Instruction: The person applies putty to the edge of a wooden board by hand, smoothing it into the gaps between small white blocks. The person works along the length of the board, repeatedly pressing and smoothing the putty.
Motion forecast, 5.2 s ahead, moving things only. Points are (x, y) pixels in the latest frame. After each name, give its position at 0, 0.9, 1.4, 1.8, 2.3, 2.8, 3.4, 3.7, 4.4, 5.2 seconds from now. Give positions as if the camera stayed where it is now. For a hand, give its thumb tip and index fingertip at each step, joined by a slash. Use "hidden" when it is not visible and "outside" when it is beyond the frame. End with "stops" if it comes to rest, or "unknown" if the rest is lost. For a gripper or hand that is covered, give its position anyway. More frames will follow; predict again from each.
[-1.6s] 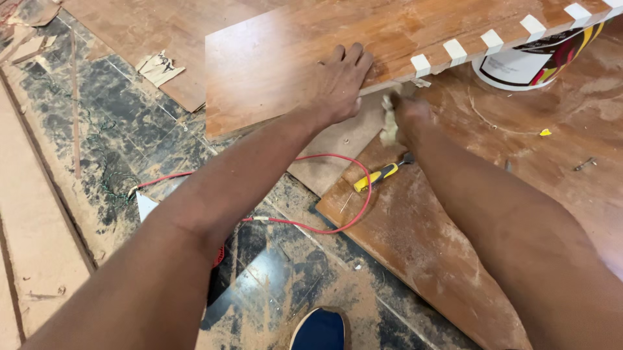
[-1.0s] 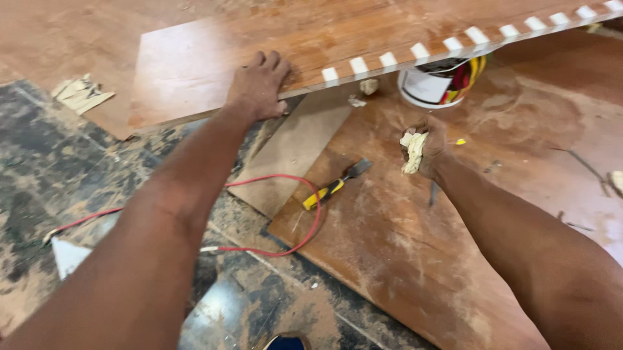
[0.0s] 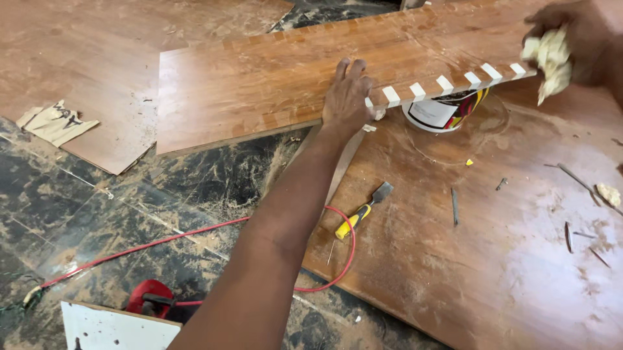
long wooden board: (380, 53) (423, 58) (416, 57) (411, 52) (403, 53) (396, 58) (413, 60) (411, 60) (422, 62) (401, 48)
crumpled wad of masking tape: (549, 60) (397, 146) (380, 137) (370, 133) (364, 132) (387, 154) (410, 146) (406, 136) (401, 146) (381, 152)
left hand: (369, 108)/(369, 94) (344, 102)/(348, 100) (342, 99)/(334, 96) (358, 109)/(351, 104) (369, 101)/(372, 82) (376, 115)/(386, 83) (382, 98)/(381, 94) (374, 92)/(377, 82) (397, 122)/(385, 118) (388, 103)/(403, 78)
right hand: (540, 14)/(529, 31) (382, 118)/(374, 127) (370, 107)/(362, 117) (358, 102)/(351, 107) (358, 101)/(353, 106) (390, 131)/(387, 136) (407, 112)/(398, 127) (399, 111)/(385, 120) (388, 126)/(381, 128) (383, 133)/(379, 135)

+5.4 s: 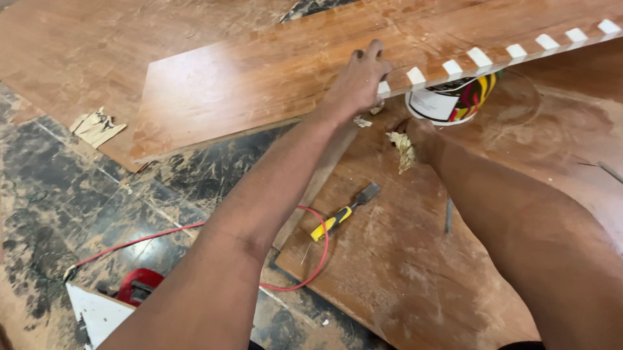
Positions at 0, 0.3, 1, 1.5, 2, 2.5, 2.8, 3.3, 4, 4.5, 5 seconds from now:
long wooden board: (389, 41) (402, 40) (407, 40) (398, 42) (393, 45) (400, 40) (423, 32) (447, 21) (402, 28) (416, 34) (454, 8)
crumpled wad of masking tape: (402, 151) (414, 134) (412, 132) (400, 118) (390, 129) (382, 156) (394, 156) (408, 162) (615, 152) (604, 111) (504, 155)
left hand: (376, 96)/(384, 78) (378, 102)/(382, 79) (377, 78)/(382, 71) (384, 94)/(387, 93) (370, 99)/(370, 83) (348, 95)/(357, 71) (330, 93)/(338, 52) (415, 92)/(430, 54) (449, 78)/(455, 39) (474, 63)/(490, 39) (453, 76)/(466, 39)
right hand: (400, 127)/(394, 131) (414, 108)/(406, 116) (410, 87)/(395, 109) (395, 75)/(385, 88) (375, 101)/(374, 97) (383, 129)/(386, 126) (401, 129)/(403, 127) (417, 122)/(418, 131) (593, 106)/(592, 119) (565, 75)/(573, 91) (485, 122)/(490, 132)

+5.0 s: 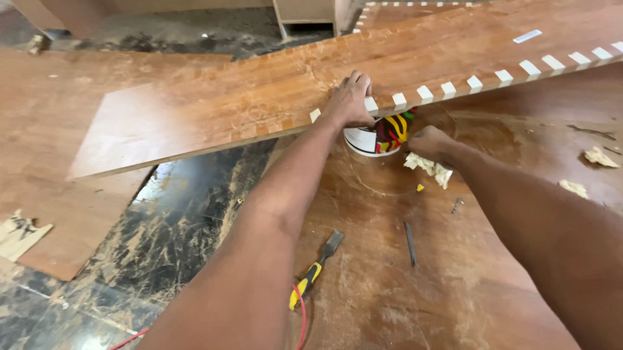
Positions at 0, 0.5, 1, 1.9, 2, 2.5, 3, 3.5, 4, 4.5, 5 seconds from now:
long wooden board: (350, 68) (367, 70) (367, 71) (351, 83) (351, 81) (345, 81) (356, 76) (355, 79) (357, 81) (350, 81) (345, 84)
crumpled wad of masking tape: (429, 168) (416, 155) (391, 140) (398, 149) (400, 151) (411, 173) (397, 154) (393, 148) (383, 145) (382, 147) (381, 171)
left hand: (367, 117)/(367, 88) (362, 102)/(370, 92) (374, 103)/(372, 104) (358, 130)/(362, 97) (358, 127)/(359, 103) (361, 124)/(361, 108) (361, 123)/(357, 110) (348, 106)/(354, 100) (359, 120)/(354, 125) (359, 156)/(361, 149) (333, 134)/(333, 109)
right hand: (405, 146)/(412, 153) (398, 131)/(397, 136) (390, 103)/(377, 120) (384, 124)/(383, 123) (385, 124)/(389, 126) (400, 148)/(399, 149) (386, 121)/(379, 133) (379, 116)/(370, 127) (369, 116)/(365, 125) (364, 123)/(359, 127) (369, 154)/(371, 154)

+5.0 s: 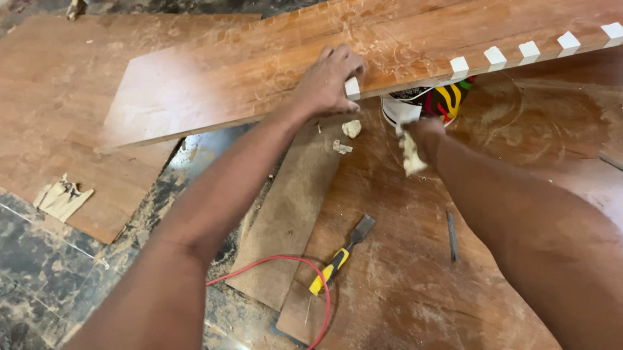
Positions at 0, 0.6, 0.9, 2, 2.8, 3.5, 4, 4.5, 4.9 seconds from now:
long wooden board: (375, 44) (367, 41) (367, 37) (369, 43) (363, 40) (393, 26) (412, 27) (417, 21) (412, 20)
crumpled wad of masking tape: (410, 151) (423, 154) (404, 139) (389, 126) (388, 123) (468, 144) (542, 142) (518, 144) (495, 144)
left hand: (356, 108)/(357, 77) (356, 103)/(350, 83) (353, 99)/(351, 76) (343, 74)/(344, 74) (379, 158)/(369, 134) (387, 97)/(384, 54) (401, 101)/(397, 58) (408, 68)/(443, 46) (406, 66)/(432, 50)
right hand: (398, 130)/(400, 129) (408, 133)/(405, 139) (393, 100)/(386, 121) (369, 94)/(361, 109) (362, 96)/(370, 94) (454, 119)/(449, 119) (532, 107)/(525, 117) (509, 89)/(493, 117) (482, 113)/(470, 119)

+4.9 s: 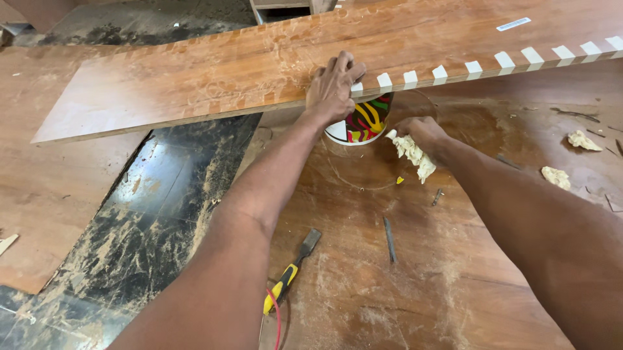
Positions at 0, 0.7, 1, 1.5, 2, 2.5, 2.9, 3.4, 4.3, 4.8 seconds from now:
long wooden board: (339, 53) (335, 55) (336, 53) (338, 53) (328, 57) (337, 52) (342, 74) (334, 75) (344, 56) (342, 55)
crumpled wad of masking tape: (413, 155) (392, 139) (383, 127) (380, 133) (366, 136) (398, 159) (430, 153) (388, 165) (499, 108) (455, 107)
left hand: (338, 91)/(357, 78) (357, 72)/(358, 77) (348, 86)/(346, 91) (361, 143)/(359, 109) (359, 110)/(353, 99) (338, 119)/(333, 71) (340, 132)/(351, 74) (332, 117)/(336, 75) (385, 65)/(387, 52) (371, 57)/(373, 46)
right hand: (400, 130)/(392, 135) (389, 94)/(375, 106) (383, 82)/(371, 100) (362, 100)/(367, 102) (356, 98)/(358, 104) (396, 138)/(401, 141) (436, 124)/(438, 126) (373, 109)/(381, 115) (452, 72)/(440, 44) (403, 106)/(408, 78)

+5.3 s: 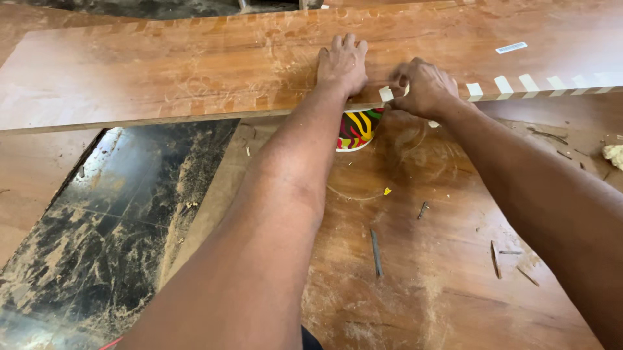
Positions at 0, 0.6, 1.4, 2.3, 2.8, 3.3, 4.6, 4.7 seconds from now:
long wooden board: (326, 58) (324, 60) (313, 65) (316, 68) (315, 66) (313, 68) (321, 67) (323, 66)
crumpled wad of masking tape: (433, 122) (438, 117) (435, 108) (447, 107) (445, 106) (444, 106) hidden hidden
left hand: (358, 72)/(362, 49) (360, 67)/(362, 47) (361, 66)/(362, 47) (361, 62)/(362, 44) (360, 64)/(361, 44) (364, 64)/(362, 45) (368, 61)/(366, 35) (367, 61)/(365, 35)
right hand: (392, 107)/(396, 89) (393, 108)/(394, 88) (400, 89)/(399, 83) (402, 90)/(396, 79) (403, 87)/(401, 84) (402, 84)/(401, 85) (399, 142)/(386, 126) (393, 143)/(381, 117)

